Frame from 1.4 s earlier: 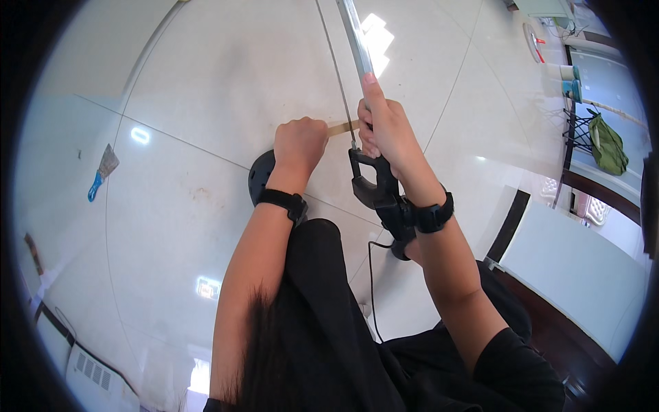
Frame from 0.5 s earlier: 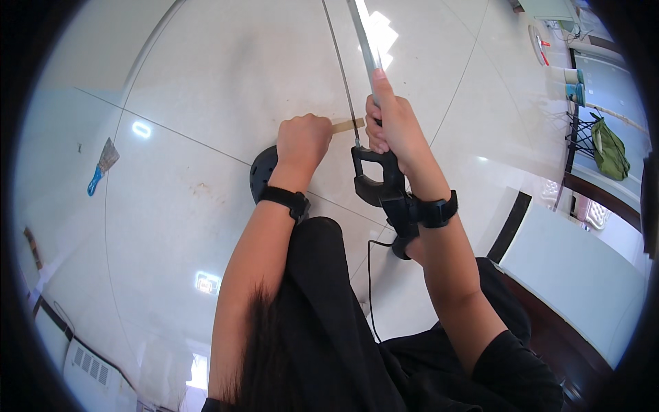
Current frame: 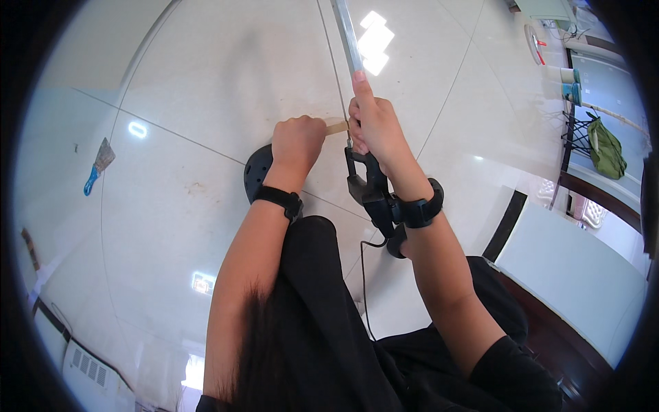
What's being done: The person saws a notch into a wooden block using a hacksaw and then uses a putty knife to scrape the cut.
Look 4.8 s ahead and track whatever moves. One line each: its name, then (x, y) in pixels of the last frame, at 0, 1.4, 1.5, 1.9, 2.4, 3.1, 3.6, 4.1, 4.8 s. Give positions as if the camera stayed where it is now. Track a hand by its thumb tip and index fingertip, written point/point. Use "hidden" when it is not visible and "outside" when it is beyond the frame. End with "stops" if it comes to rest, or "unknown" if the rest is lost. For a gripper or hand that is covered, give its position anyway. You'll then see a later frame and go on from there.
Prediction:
hacksaw with silver frame and black handle: (352, 54) (406, 70) (383, 46) (360, 38) (361, 51) (359, 52) (375, 136) (426, 193) (363, 44)
wooden block: (329, 130) (333, 130) (333, 131) (334, 130) (335, 132) (333, 122) (333, 120) (328, 107) (329, 114)
left hand: (320, 132)/(311, 136) (317, 131)/(316, 135) (316, 131)/(315, 135) (314, 132)/(316, 137) (315, 134)/(317, 137) (314, 124)/(312, 129) (316, 118)/(312, 119) (318, 113)/(309, 110) (320, 120)/(309, 122)
right hand: (360, 72)/(363, 119) (416, 97)/(410, 149) (393, 68)/(393, 119) (369, 54)/(377, 100) (370, 69)/(374, 116) (366, 72)/(367, 120) (378, 161)/(377, 200) (421, 229)/(411, 266) (372, 63)/(374, 111)

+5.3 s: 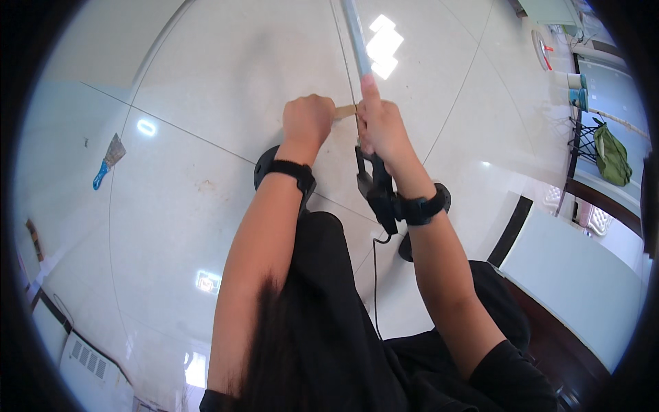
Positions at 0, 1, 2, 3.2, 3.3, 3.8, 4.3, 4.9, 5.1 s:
hacksaw with silver frame and black handle: (361, 56) (390, 76) (358, 57) (396, 178) (399, 186) (382, 120) (380, 156) (364, 170) (423, 160)
wooden block: (338, 112) (339, 114) (339, 114) (334, 107) (336, 111) (343, 127) (332, 123) (326, 116) (359, 62)
left hand: (325, 119)/(317, 117) (323, 117)/(320, 119) (324, 116)/(321, 119) (325, 113)/(319, 110) (326, 117)/(322, 115) (332, 132)/(327, 131) (324, 129)/(315, 127) (325, 124)/(312, 120) (353, 68)/(335, 61)
right hand: (367, 80)/(371, 126) (399, 99)/(400, 149) (367, 79)/(374, 124) (403, 206)/(407, 243) (407, 211)/(411, 248) (389, 154)/(393, 194) (388, 185)/(389, 222) (367, 209)/(369, 206) (417, 212)/(410, 202)

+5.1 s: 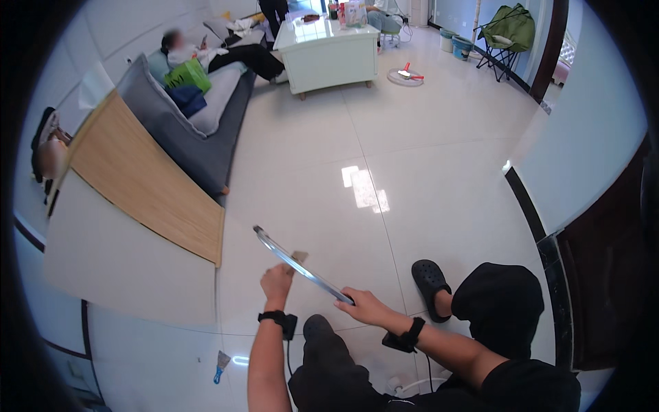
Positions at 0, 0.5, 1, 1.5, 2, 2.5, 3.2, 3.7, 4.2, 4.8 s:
hacksaw with silver frame and black handle: (322, 284) (323, 247) (354, 287) (356, 248) (431, 196) (399, 251) (404, 256) (404, 260) (409, 246) (394, 256)
wooden block: (295, 263) (243, 226) (294, 274) (270, 258) (323, 302) (377, 338) (385, 341) (383, 341) (406, 366) (430, 381)
left hand: (293, 268)/(286, 270) (244, 238)/(231, 237) (295, 275)/(279, 278) (265, 266)/(257, 265) (324, 308)/(306, 299) (388, 342)/(364, 331) (397, 341)/(369, 331) (394, 342)/(369, 331) (412, 371)/(409, 328) (441, 379)/(428, 344)
right hand: (335, 304)/(342, 301) (359, 292)/(364, 290) (385, 312)/(392, 310) (392, 291)/(397, 297) (423, 242)/(433, 253) (399, 308)/(403, 301) (400, 305)/(406, 303) (398, 309)/(405, 306) (402, 255)/(403, 275) (398, 263)/(391, 282)

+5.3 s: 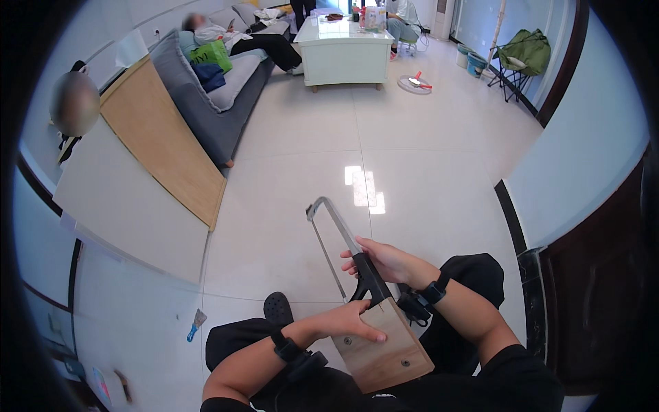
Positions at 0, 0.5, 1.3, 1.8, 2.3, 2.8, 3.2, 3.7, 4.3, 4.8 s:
hacksaw with silver frame and black handle: (351, 244) (312, 276) (316, 270) (289, 275) (288, 278) (302, 268) (313, 259) (332, 256) (350, 247) (381, 149)
wooden block: (378, 347) (378, 302) (378, 288) (372, 283) (369, 283) (365, 300) (369, 299) (371, 309) (327, 293) (267, 247)
left hand: (385, 338)/(387, 314) (368, 276)/(381, 276) (362, 267)/(377, 266) (352, 262)/(366, 259) (346, 269)/(361, 265) (345, 279)/(358, 266) (354, 279)/(359, 268) (365, 295)/(363, 270) (324, 290)/(320, 279) (260, 238)/(253, 236)
right hand: (358, 236)/(345, 257) (453, 231)/(409, 288) unknown

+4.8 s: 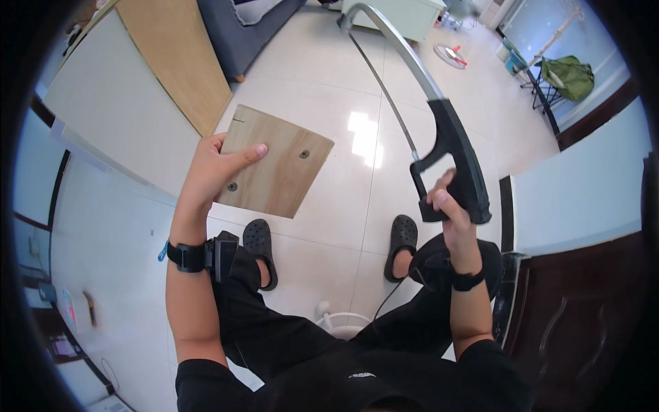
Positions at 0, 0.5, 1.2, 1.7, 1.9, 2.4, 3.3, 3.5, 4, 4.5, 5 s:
hacksaw with silver frame and black handle: (430, 91) (481, 92) (448, 122) (412, 110) (392, 149) (368, 165) (312, 181) (312, 184) (295, 207) (285, 211) (271, 171)
wooden block: (271, 162) (239, 139) (265, 160) (223, 139) (251, 173) (281, 183) (283, 181) (282, 181) (279, 184) (270, 189) (273, 187)
left hand: (267, 149)/(257, 147) (239, 140)/(223, 143) (263, 158)/(252, 156) (217, 143)/(212, 141) (249, 177)/(242, 174) (281, 186)/(276, 187) (282, 185)/(275, 186) (281, 185)/(274, 186) (277, 188)/(269, 188) (269, 192)/(263, 189) (272, 191)/(265, 190)
right hand: (436, 194)/(441, 183) (456, 194)/(464, 184) (453, 167)/(447, 182) (417, 197)/(429, 200) (416, 205)/(418, 211) (383, 218)/(385, 225) (327, 225)/(331, 228) (326, 230)/(328, 230) (316, 244)/(320, 241) (320, 248)/(321, 244) (296, 213)/(300, 210)

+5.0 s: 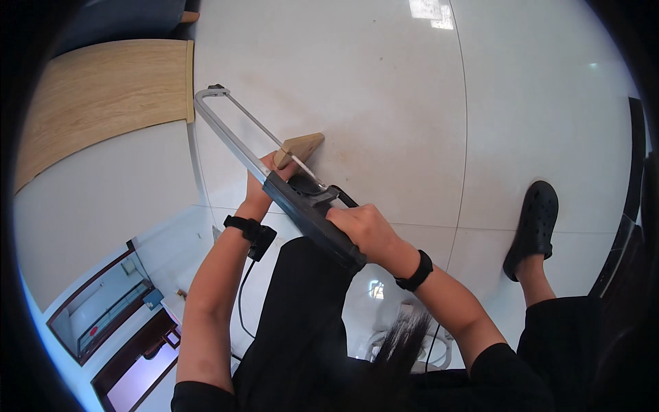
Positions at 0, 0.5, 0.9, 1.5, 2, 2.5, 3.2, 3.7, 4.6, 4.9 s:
hacksaw with silver frame and black handle: (259, 171) (258, 163) (319, 224) (289, 192) (265, 163) (268, 166) (267, 161) (263, 153) (234, 122) (244, 155)
left hand: (296, 163)/(287, 160) (296, 164)/(283, 158) (291, 163)/(278, 160) (295, 164)/(283, 157) (302, 170)/(292, 169) (302, 169)/(293, 169) (302, 170)/(292, 165) (300, 168)/(289, 163) (306, 164)/(302, 164) (303, 165)/(292, 161)
right hand: (332, 236)/(337, 228) (328, 230)/(336, 221) (393, 283)/(396, 278) (367, 255)/(370, 247) (328, 236)/(337, 228) (325, 238)/(334, 235) (324, 235)/(333, 232) (317, 234)/(328, 228) (264, 238)/(276, 207) (297, 248)/(306, 231)

